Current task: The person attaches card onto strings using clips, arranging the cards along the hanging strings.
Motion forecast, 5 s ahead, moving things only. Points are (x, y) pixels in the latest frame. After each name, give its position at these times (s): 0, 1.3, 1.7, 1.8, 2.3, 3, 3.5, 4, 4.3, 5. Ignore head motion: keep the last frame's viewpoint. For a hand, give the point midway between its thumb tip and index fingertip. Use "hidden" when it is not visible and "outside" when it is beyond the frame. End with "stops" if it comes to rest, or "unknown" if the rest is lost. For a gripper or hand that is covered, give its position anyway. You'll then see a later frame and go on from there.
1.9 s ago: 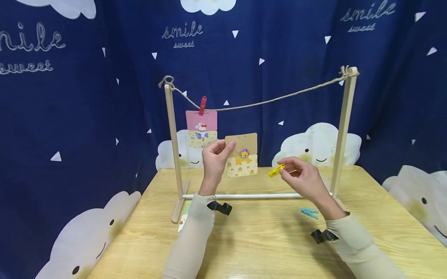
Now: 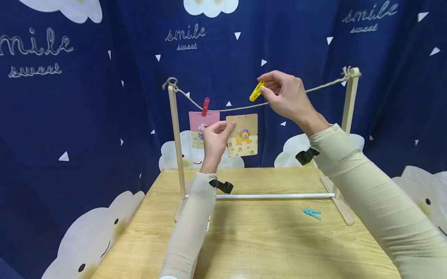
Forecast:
yellow clothespin: (257, 91) (246, 100) (246, 103) (246, 104) (245, 107) stops
right hand: (262, 85) (251, 91) (250, 95) (250, 96) (249, 100) (248, 101) stops

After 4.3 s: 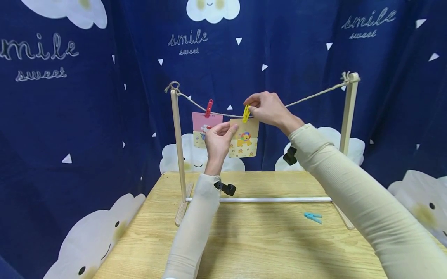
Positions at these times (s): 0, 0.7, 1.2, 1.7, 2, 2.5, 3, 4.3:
left hand: (237, 123) (231, 126) (225, 137) (217, 156) (214, 171) (206, 184) (204, 196) (202, 205)
right hand: (250, 106) (248, 107) (257, 105) (285, 137) (301, 160) (310, 186) (312, 199) (315, 213)

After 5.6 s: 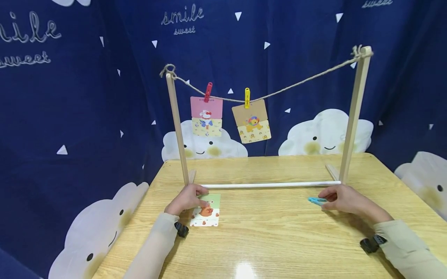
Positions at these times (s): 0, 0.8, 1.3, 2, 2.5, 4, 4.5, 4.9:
green card with bear picture: (206, 211) (209, 214) (209, 214) (209, 212) (208, 210) (212, 207) (215, 205) (219, 201)
blue clothespin: (318, 201) (317, 201) (317, 201) (318, 201) (317, 200) (318, 195) (318, 191) (318, 190)
left hand: (211, 198) (212, 203) (211, 202) (211, 200) (211, 196) (213, 188) (215, 186) (218, 183)
right hand: (321, 203) (322, 204) (322, 205) (322, 204) (321, 203) (321, 197) (322, 191) (322, 187)

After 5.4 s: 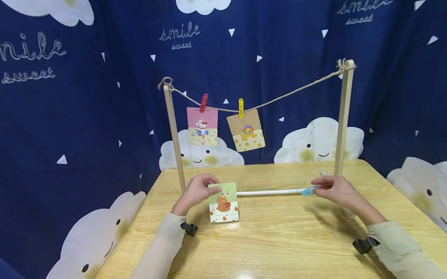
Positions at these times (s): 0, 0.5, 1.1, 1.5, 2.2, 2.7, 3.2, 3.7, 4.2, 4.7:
green card with bear picture: (223, 203) (239, 194) (263, 180) (284, 170) (295, 142) (296, 132) (295, 127) stops
blue clothespin: (310, 191) (310, 179) (316, 156) (313, 128) (303, 81) (292, 79) (291, 85) (291, 93) (290, 97) (290, 100)
left hand: (223, 186) (238, 180) (262, 169) (281, 156) (291, 130) (292, 119) (289, 114) stops
right hand: (313, 186) (316, 175) (319, 151) (318, 123) (308, 73) (294, 69) (293, 77) (292, 84) (289, 89) (289, 91)

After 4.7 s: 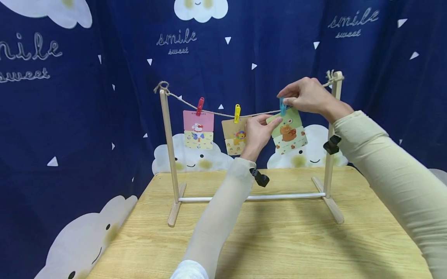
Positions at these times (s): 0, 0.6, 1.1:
left hand: (281, 118) (279, 120) (270, 118)

